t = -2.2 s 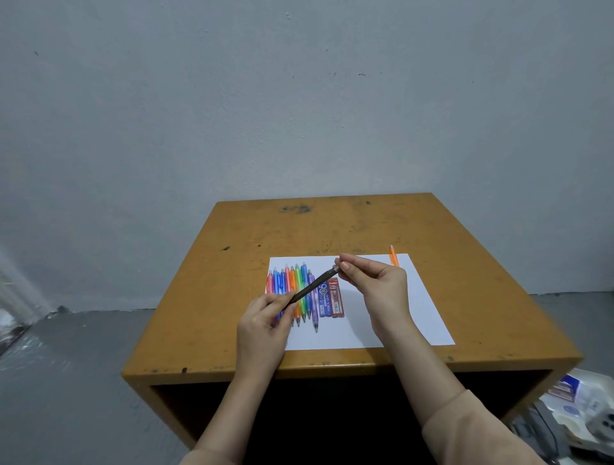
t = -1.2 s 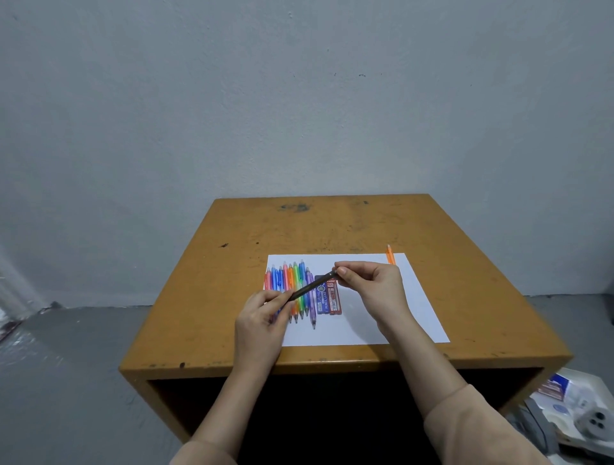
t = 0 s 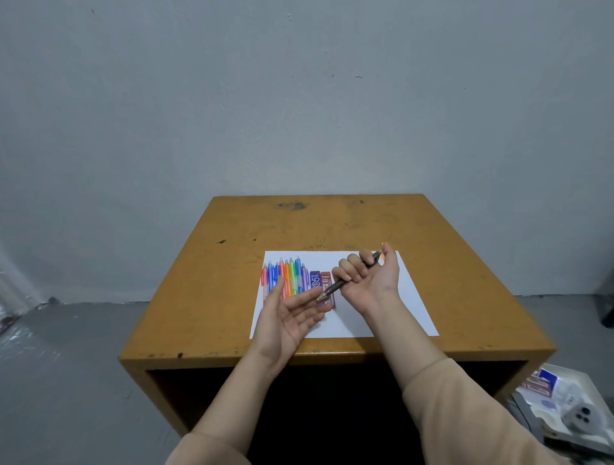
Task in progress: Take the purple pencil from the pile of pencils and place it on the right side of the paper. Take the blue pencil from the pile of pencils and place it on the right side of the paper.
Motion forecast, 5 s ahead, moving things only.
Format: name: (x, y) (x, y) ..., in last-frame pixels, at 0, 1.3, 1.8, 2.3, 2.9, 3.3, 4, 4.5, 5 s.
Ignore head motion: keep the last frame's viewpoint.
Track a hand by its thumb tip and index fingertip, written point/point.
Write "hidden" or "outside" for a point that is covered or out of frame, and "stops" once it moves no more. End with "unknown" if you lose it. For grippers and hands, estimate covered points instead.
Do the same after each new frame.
black mechanical pencil: (349, 277) (347, 280) (348, 272) (355, 250) (344, 250) (372, 255) (394, 264) stops
left hand: (284, 277)/(323, 293) (280, 283)/(320, 300) (296, 279)/(323, 289) (333, 282)/(331, 269) (324, 285)/(321, 268) (266, 285)/(259, 278) (258, 285)/(248, 275) stops
right hand: (381, 242)/(370, 265) (372, 254)/(368, 271) (379, 237)/(368, 260) (377, 209)/(348, 217) (344, 239)/(353, 206) (370, 242)/(373, 216) (389, 253)/(388, 241) (387, 253)/(388, 242) (337, 256)/(334, 243)

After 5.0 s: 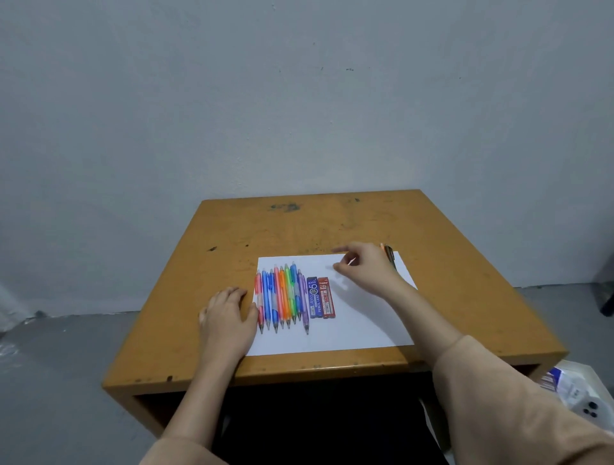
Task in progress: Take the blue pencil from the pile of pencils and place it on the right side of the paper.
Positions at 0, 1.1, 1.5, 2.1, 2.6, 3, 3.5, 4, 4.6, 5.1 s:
purple mechanical pencil: (304, 301) (293, 297) (287, 280) (309, 297) (314, 304) (312, 304) (309, 305) (294, 301) (290, 297) (290, 297)
small pencil end cap: hidden (299, 266) (298, 241) (329, 254) (340, 278) (336, 283) (337, 286) (350, 275) (337, 280) (335, 279)
left hand: (255, 298)/(242, 283) (253, 296)/(242, 281) (251, 294)/(243, 284) (298, 304)/(293, 289) (298, 315)/(294, 292) (290, 314)/(289, 293) (291, 315)/(289, 295) (283, 310)/(281, 292) stops
right hand: (335, 261)/(330, 247) (289, 284)/(294, 261) (292, 252)/(293, 238) (316, 263)/(324, 247) (344, 279)/(340, 268) (340, 285)/(337, 271) (340, 287)/(337, 278) (353, 276)/(353, 268) (342, 278)/(338, 272) (342, 280)/(337, 269)

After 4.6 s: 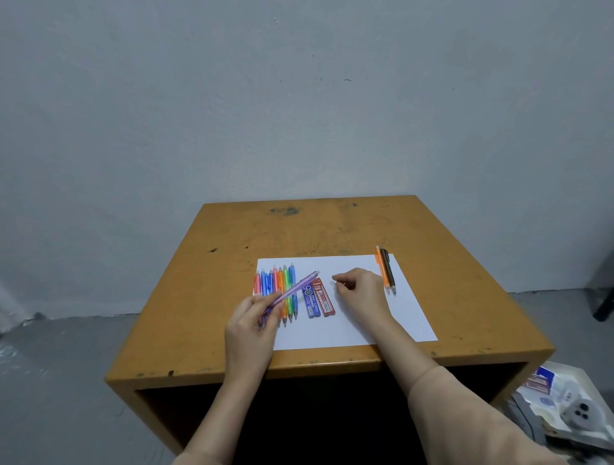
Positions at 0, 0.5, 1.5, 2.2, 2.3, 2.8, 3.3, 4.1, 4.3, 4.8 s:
purple mechanical pencil: (289, 292) (289, 293) (293, 295) (350, 287) (352, 292) (348, 305) (348, 308) (348, 314) stops
left hand: (281, 307)/(277, 289) (280, 308)/(277, 291) (288, 311)/(283, 290) (265, 299)/(262, 291) (259, 298)/(253, 288) (252, 298)/(232, 282) stops
right hand: (339, 279)/(335, 273) (339, 281)/(334, 271) (316, 275)/(318, 264) (356, 256)/(352, 250) (354, 262)/(350, 258) (343, 271)/(341, 270) (346, 273)/(342, 274) (306, 256)/(301, 251) (300, 275)/(298, 260) (304, 305)/(303, 271)

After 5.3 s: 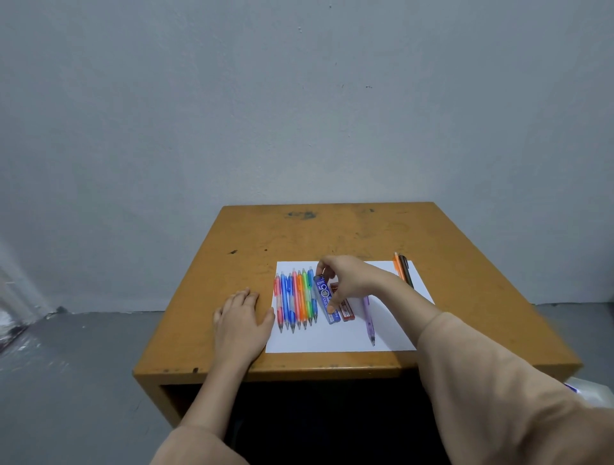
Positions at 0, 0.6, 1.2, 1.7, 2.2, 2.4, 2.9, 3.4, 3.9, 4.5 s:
blue pencil lead case: (327, 299) (339, 282) (343, 302) (333, 298) (337, 303) (338, 302) (336, 301) (336, 299) (364, 282) (352, 285)
left hand: (274, 302)/(255, 285) (280, 300)/(268, 285) (348, 318)/(334, 297) (326, 311)/(320, 289) (324, 313)/(325, 294) (324, 313)/(324, 293) (326, 312)/(324, 292) (334, 312)/(328, 289) (330, 298)/(329, 287) (303, 292)/(332, 297)
right hand: (324, 308)/(317, 277) (342, 271)/(337, 249) (347, 289)/(353, 274) (351, 290)/(347, 278) (359, 300)/(354, 288) (359, 295)/(354, 285) (362, 287)/(353, 280) (336, 300)/(338, 284) (354, 285)/(347, 261) (363, 295)/(342, 253)

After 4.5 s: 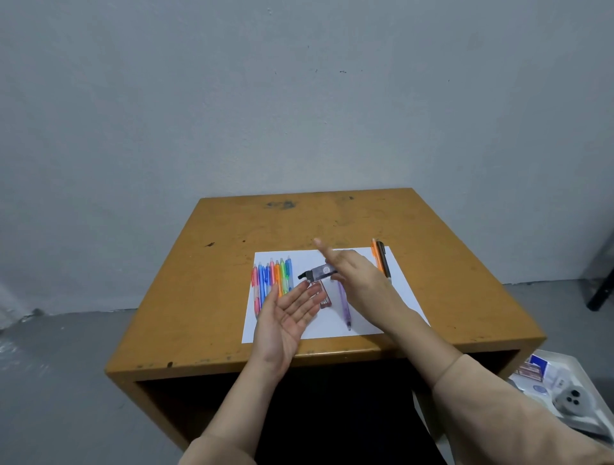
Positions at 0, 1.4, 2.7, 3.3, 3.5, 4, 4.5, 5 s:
right hand: (338, 282)/(314, 240) (333, 284)/(312, 264) (338, 284)/(312, 266) (343, 284)/(311, 264) (341, 284)/(316, 245) (344, 286)/(310, 264) (345, 288)/(310, 257) (340, 279)/(311, 264)

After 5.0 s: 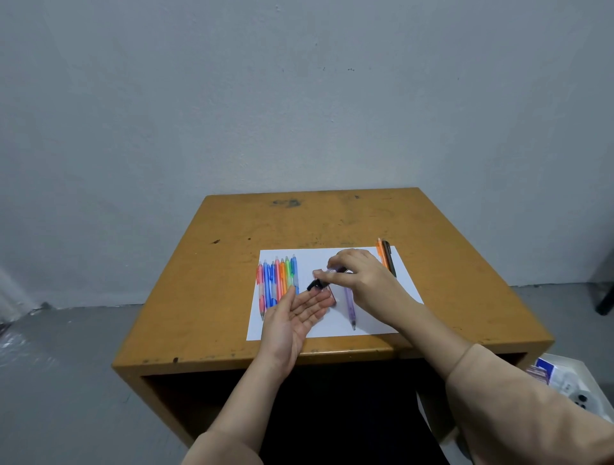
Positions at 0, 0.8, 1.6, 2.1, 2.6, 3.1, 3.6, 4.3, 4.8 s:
blue pencil lead case: (328, 279) (325, 279) (334, 280) (349, 275) (353, 266) (350, 265) (350, 265) (341, 260) (317, 286)
thin pencil lead: hidden hidden (322, 292) (332, 289) (306, 284) (273, 286) (272, 290) hidden hidden
left hand: (291, 284)/(318, 290) (291, 284)/(316, 288) (315, 295)/(316, 291) (325, 294)/(324, 290) (292, 290)/(293, 284) (261, 292)/(263, 287) stops
right hand: (345, 278)/(317, 262) (355, 287)/(316, 248) (361, 288)/(326, 252) (374, 280)/(344, 244) (369, 276)/(349, 239) (347, 275)/(340, 241) (341, 273)/(339, 238) (332, 265)/(336, 234) (314, 277)/(316, 253)

